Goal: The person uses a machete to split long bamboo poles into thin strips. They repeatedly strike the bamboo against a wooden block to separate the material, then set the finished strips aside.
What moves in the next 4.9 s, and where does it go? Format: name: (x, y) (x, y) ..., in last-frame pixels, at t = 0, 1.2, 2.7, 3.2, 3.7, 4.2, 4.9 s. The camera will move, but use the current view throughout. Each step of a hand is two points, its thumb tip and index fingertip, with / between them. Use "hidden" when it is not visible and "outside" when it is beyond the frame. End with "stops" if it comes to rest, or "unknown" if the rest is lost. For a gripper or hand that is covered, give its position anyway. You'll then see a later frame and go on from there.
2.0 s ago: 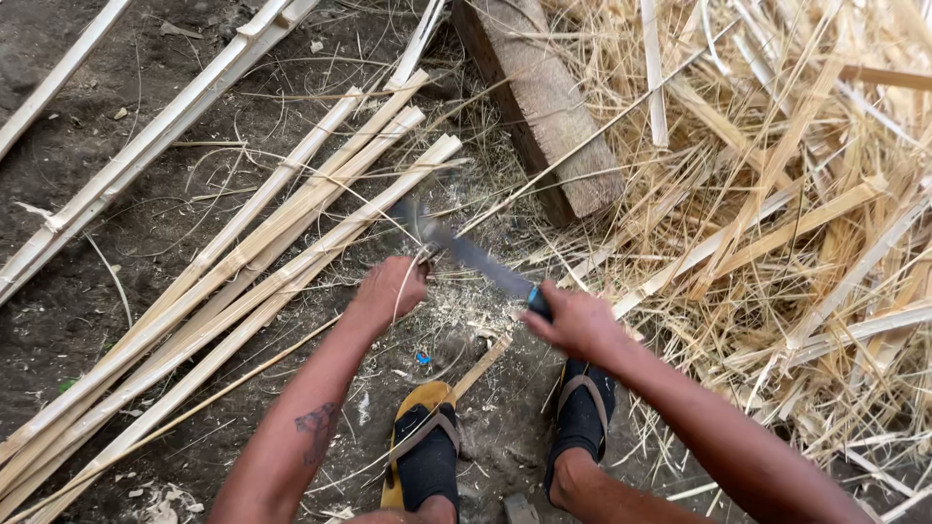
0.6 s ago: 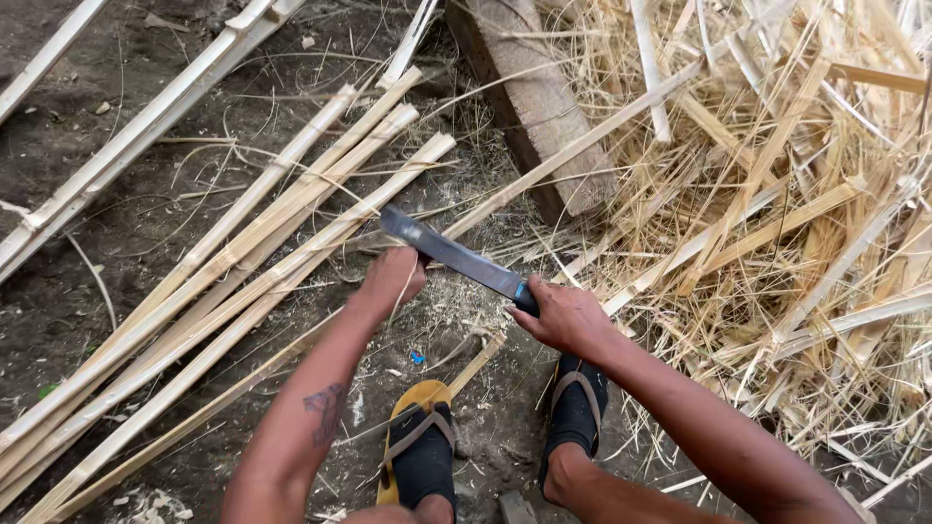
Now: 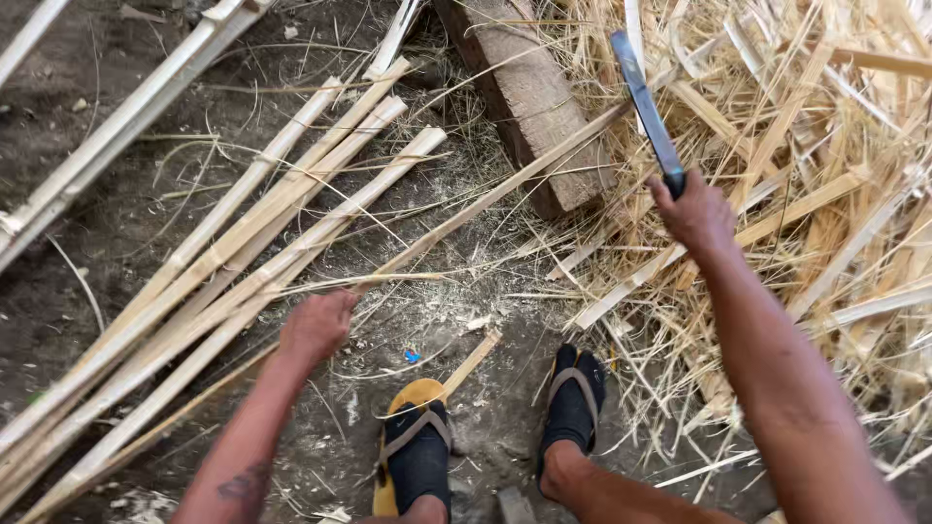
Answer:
machete with black and blue handle: (648, 114) (463, 240) (615, 132) (667, 115) (546, 169) (647, 120) (618, 148)
long bamboo strip: (342, 301) (344, 286) (364, 274) (343, 291) (353, 281) (334, 293) (347, 282)
left hand: (346, 298)/(349, 308) (363, 264)/(356, 272) (393, 262)/(379, 280) (369, 282)/(356, 294) (390, 261)/(371, 286) (368, 278)/(354, 298) (374, 258)/(368, 257)
right hand: (647, 180)/(675, 190) (521, 282)/(543, 279) (619, 201)/(637, 210) (663, 180)/(678, 191) (564, 244)/(585, 250) (648, 191)/(661, 207) (634, 221)/(669, 210)

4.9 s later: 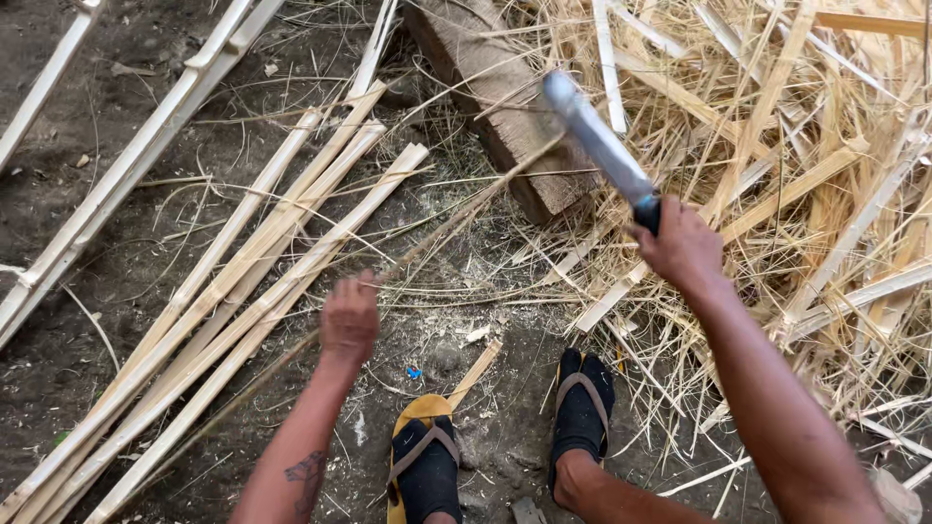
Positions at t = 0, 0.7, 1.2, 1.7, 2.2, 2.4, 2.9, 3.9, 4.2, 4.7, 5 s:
machete with black and blue handle: (601, 148) (504, 206) (508, 209) (544, 189) (464, 285) (584, 146) (587, 152) (589, 283) (581, 280) (585, 276) (598, 271)
long bamboo strip: (347, 309) (376, 311) (378, 311) (374, 327) (379, 315) (369, 330) (363, 337) (251, 316) stops
handful of thin bamboo shavings: hidden hidden hidden hidden hidden hidden hidden (428, 288) (424, 274) (434, 336) (463, 352)
left hand: (368, 283)/(363, 283) (418, 288)/(412, 300) (414, 291)/(406, 303) (405, 307)/(401, 322) (411, 303)/(401, 314) (402, 310)/(395, 325) (382, 316)/(377, 324) (408, 244)/(398, 220) (407, 229)/(390, 174) (488, 370)/(446, 309) (485, 369)/(478, 339)
right hand: (625, 222)/(663, 206) (542, 279)/(573, 274) (545, 279)/(570, 279) (581, 260)/(602, 258) (529, 325)/(551, 313) (602, 213)/(624, 222) (608, 212)/(626, 223) (606, 334)/(606, 350) (595, 326)/(593, 345) (598, 332)/(597, 347) (609, 325)/(606, 339)

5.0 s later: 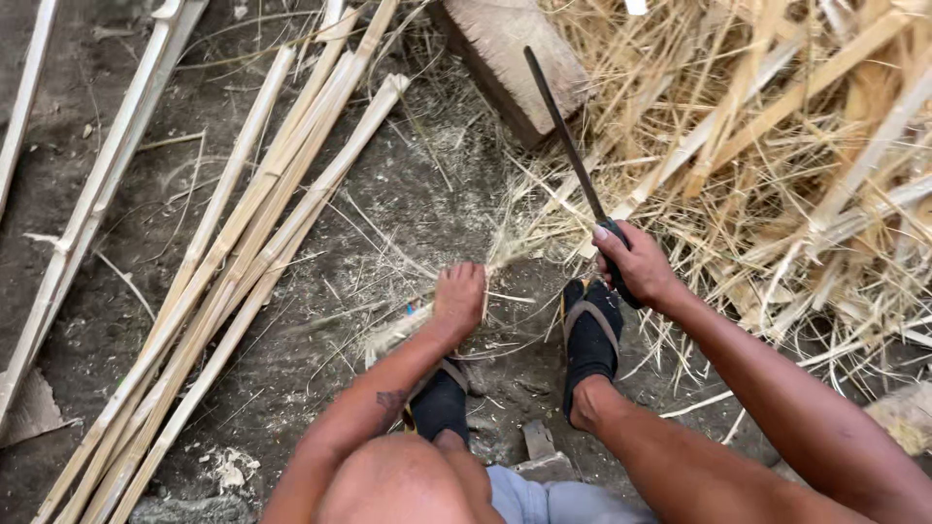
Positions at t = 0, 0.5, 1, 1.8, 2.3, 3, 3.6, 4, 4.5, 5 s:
machete with black and blue handle: (582, 175) (703, 181) (778, 245) (795, 174) stops
long bamboo strip: (240, 255) (240, 255) (240, 255) (240, 255) (214, 291) (111, 272) (215, 259) (85, 161) hidden hidden
handful of thin bamboo shavings: (466, 284) (481, 187) hidden hidden hidden hidden hidden hidden hidden hidden
left hand: (487, 297)/(477, 268) (492, 197)/(488, 199) outside (146, 128)/(169, 139) (235, 274)/(213, 258) (173, 89)/(164, 86) (281, 254)/(252, 283) (285, 171)/(163, 182) unknown
right hand: (598, 231)/(599, 249) (685, 250)/(667, 261) (711, 295)/(703, 299) (710, 157)/(723, 134) (361, 227)/(366, 189) (212, 259)/(211, 207) outside outside outside unknown

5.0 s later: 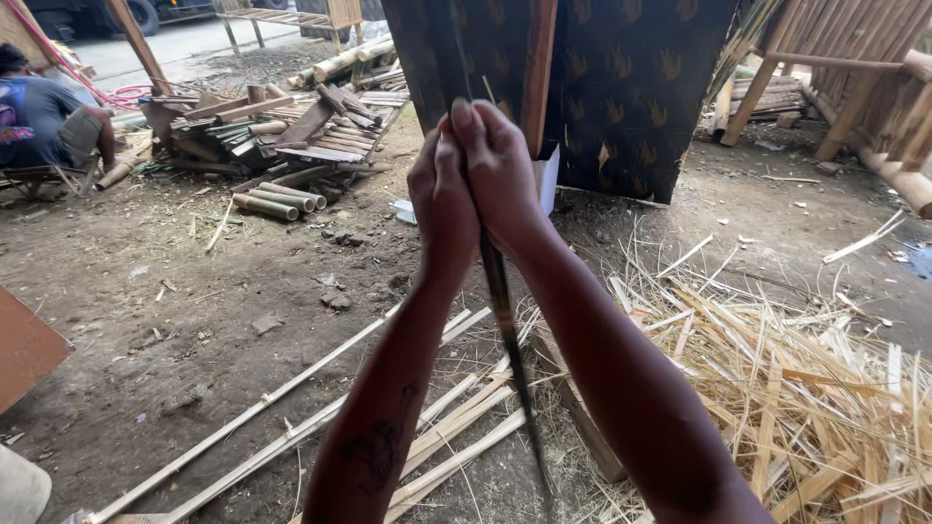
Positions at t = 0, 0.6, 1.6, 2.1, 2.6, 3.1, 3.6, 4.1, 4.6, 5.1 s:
machete with black and blue handle: (801, 521) (801, 521) (801, 521) (838, 506) (684, 378) (644, 387) (635, 369) (580, 420) (624, 376) (638, 373)
long bamboo strip: (488, 240) (503, 282) (522, 392) (522, 392) (509, 414) (512, 430) (525, 440) (529, 448) (511, 438) (490, 452)
short pale bamboo offcut: hidden hidden hidden hidden hidden hidden hidden hidden (676, 356) (657, 345)
left hand: (441, 139)/(464, 119) (541, 266)/(531, 266) (782, 504)/(787, 495) (640, 390)/(637, 377) (513, 426)/(512, 437) (561, 424)/(548, 404) (537, 456)/(528, 467) (535, 460)/(528, 463) (521, 458)/(512, 458) (489, 467)/(490, 467)
right hand: (462, 111)/(446, 136) (450, 329)/(453, 318) outside outside (670, 455)/(690, 443) (672, 463)/(685, 436) (646, 426)/(657, 439) (627, 463)/(641, 465) (639, 435)/(660, 443) (651, 428)/(663, 441)

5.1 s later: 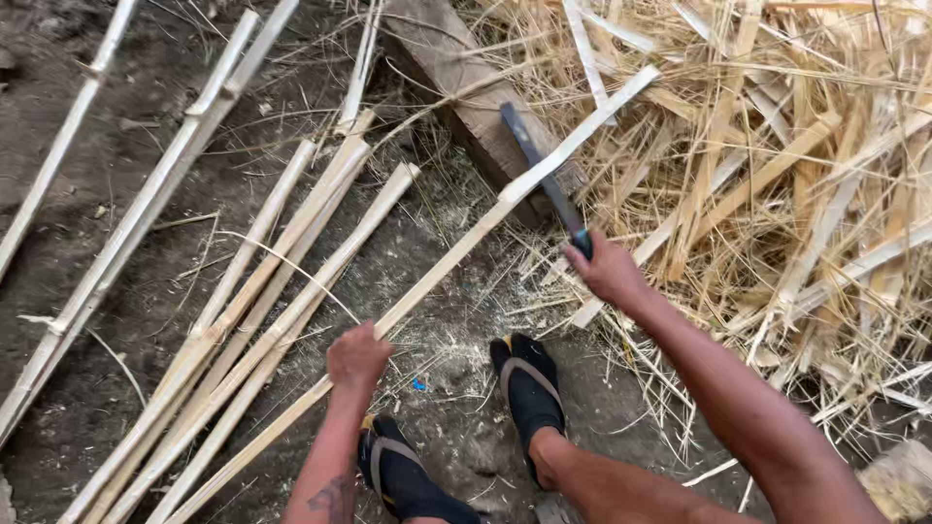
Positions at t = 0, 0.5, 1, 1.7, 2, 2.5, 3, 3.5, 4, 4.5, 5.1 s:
machete with black and blue handle: (548, 180) (584, 155) (650, 147) (624, 278) (565, 223) (572, 195) (469, 286) (549, 188) (690, 122) (496, 245) (489, 265)
long bamboo strip: (364, 346) (363, 347) (357, 348) (385, 315) (387, 317) (393, 322) (415, 319) (377, 359) (340, 389) (411, 325) (374, 353)
short pale bamboo offcut: (580, 134) (581, 138) (638, 105) (426, 114) (332, 118) stops
left hand: (374, 337)/(375, 331) (389, 333)/(373, 327) (368, 335)/(357, 327) (405, 311)/(384, 292) (408, 309)/(391, 291) (421, 310)/(413, 321) (437, 294)/(432, 314) (398, 335)/(389, 340) (348, 378)/(342, 393) (423, 305)/(421, 318) (391, 334)/(384, 346)
right hand: (566, 245)/(579, 247) (594, 221)/(613, 222) (643, 210)/(657, 224) (609, 258)/(608, 270) (560, 302)/(576, 297) (586, 275)/(601, 280) (526, 334)/(548, 311) (561, 263)/(581, 265) (670, 187)/(689, 199) (534, 317)/(559, 316) (556, 303)/(574, 297)

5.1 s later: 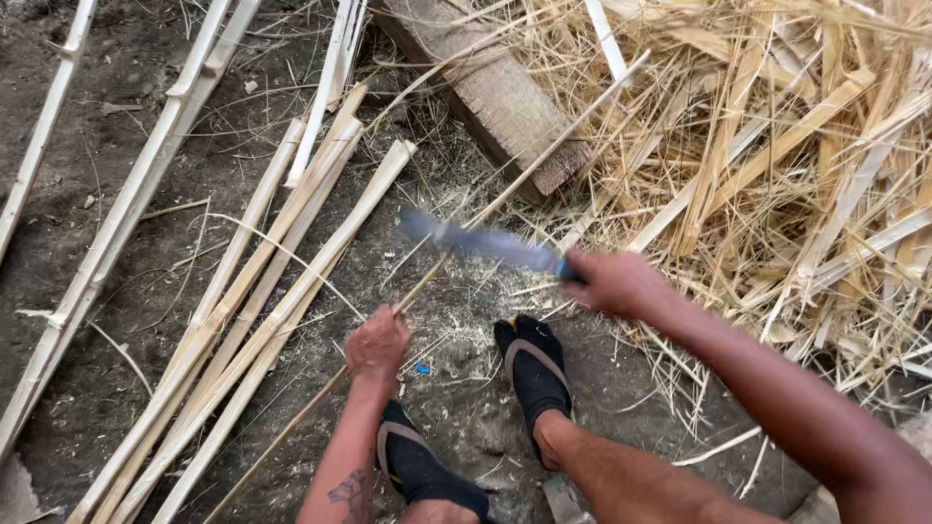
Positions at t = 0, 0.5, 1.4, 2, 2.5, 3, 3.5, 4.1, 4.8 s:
machete with black and blue handle: (492, 245) (489, 245) (488, 267) (522, 199) (503, 227) (607, 123) (688, 74) (475, 259) (569, 135)
long bamboo strip: (379, 335) (365, 345) (365, 350) (412, 310) (401, 327) (388, 356) (365, 370) (407, 314) (361, 369)
left hand: (397, 315)/(390, 327) (377, 331)/(372, 347) (391, 333)/(381, 336) (431, 303)/(421, 305) (423, 309)/(414, 316) (399, 345)/(392, 345) (380, 369)/(371, 366) (428, 292)/(421, 303) (389, 339)/(378, 351)
right hand: (561, 282)/(581, 276) (559, 283)/(571, 278) (560, 284)/(578, 270) (560, 273)/(580, 272) (555, 276)/(567, 270) (630, 192)/(658, 190) (685, 156)/(705, 162) (532, 304)/(553, 287) (605, 199)/(623, 195)

